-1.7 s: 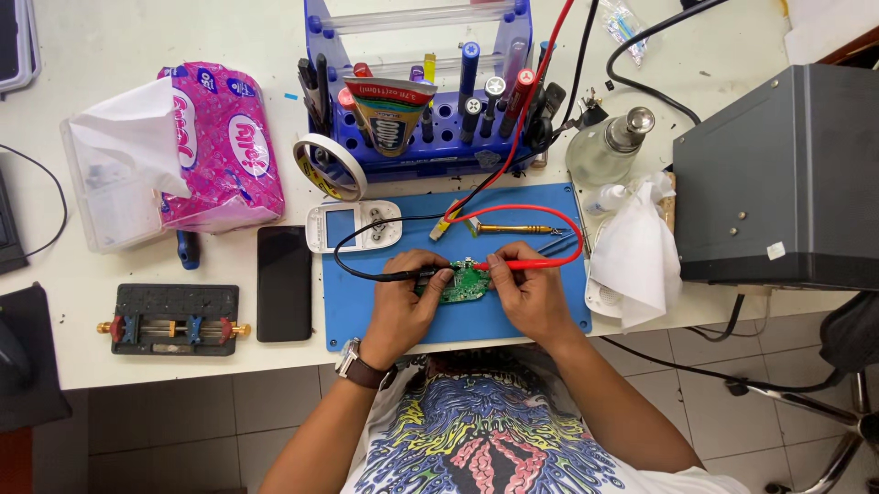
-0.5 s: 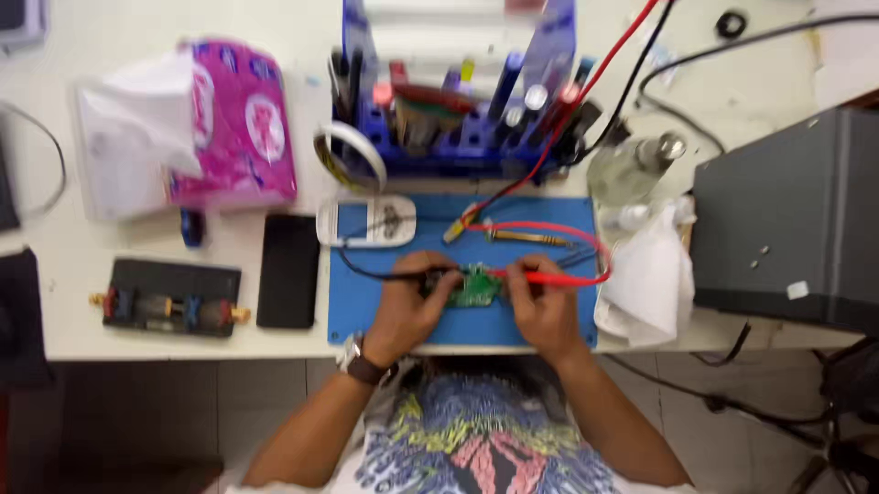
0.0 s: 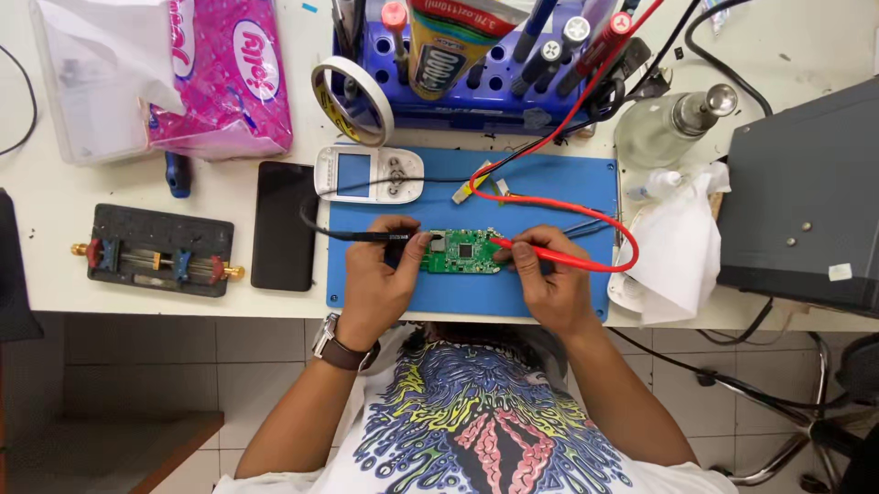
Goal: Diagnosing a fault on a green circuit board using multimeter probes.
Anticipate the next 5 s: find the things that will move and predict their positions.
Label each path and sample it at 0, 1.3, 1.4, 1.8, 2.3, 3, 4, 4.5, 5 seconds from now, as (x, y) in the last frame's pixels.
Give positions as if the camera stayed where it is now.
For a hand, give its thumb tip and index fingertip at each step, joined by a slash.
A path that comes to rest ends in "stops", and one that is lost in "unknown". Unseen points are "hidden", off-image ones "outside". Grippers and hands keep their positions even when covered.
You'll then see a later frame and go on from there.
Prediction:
red multimeter probe: (549, 255) (553, 247) (555, 238) (553, 238) (545, 245) stops
right hand: (513, 240)/(510, 246) (512, 234)/(510, 241) (519, 226)/(515, 234) (509, 225)/(506, 232) (498, 232)/(503, 240) (496, 232)/(501, 240) stops

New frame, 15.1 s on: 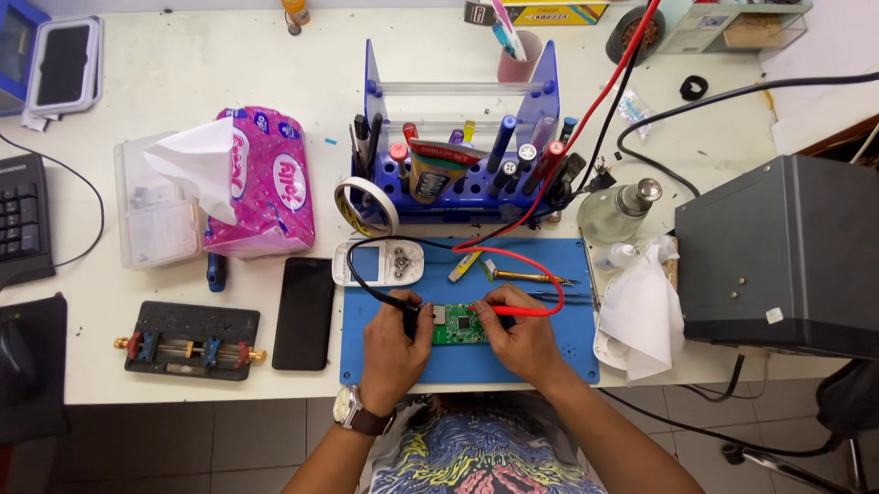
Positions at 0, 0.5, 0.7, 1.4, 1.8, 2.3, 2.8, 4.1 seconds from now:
red multimeter probe: (516, 310) (516, 308) (517, 307) (514, 309) (515, 312) (514, 311) (523, 301) (511, 338)
right hand: (478, 304)/(480, 310) (478, 296)/(484, 309) (476, 296)/(483, 308) (475, 296)/(481, 308) (473, 298)/(480, 310) (477, 303)/(478, 310) (493, 292)/(497, 311) (478, 331)/(476, 333)

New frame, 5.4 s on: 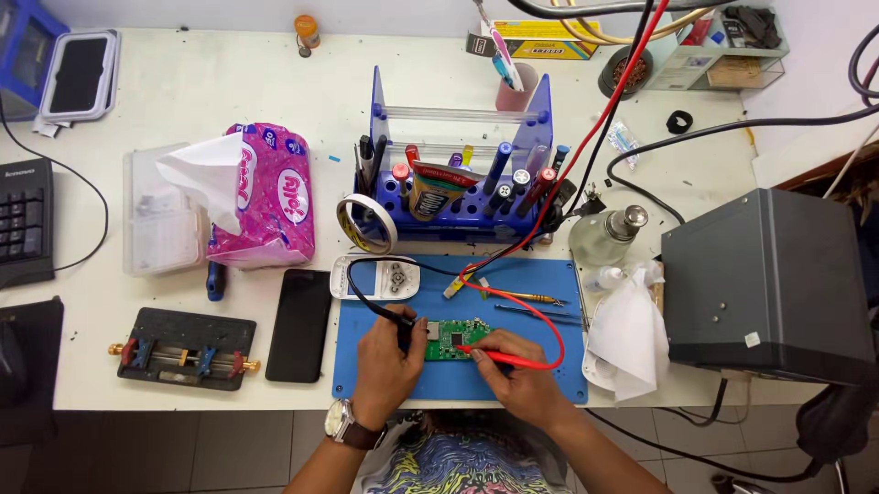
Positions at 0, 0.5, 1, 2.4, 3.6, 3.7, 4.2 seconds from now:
red multimeter probe: (504, 358) (504, 358) (505, 356) (528, 341) stops
black multimeter probe: (394, 317) (395, 318) (395, 318) (405, 314) (424, 350) (420, 345) (417, 343)
left hand: (424, 322)/(415, 319) (424, 323)/(414, 320) (424, 323)/(415, 319) (435, 319)/(428, 316) (463, 349)/(454, 347) (457, 346)/(450, 343) (454, 345)/(446, 344)
right hand: (473, 353)/(471, 353) (473, 354)/(471, 352) (475, 354)/(471, 352) (499, 332)/(497, 346) stops

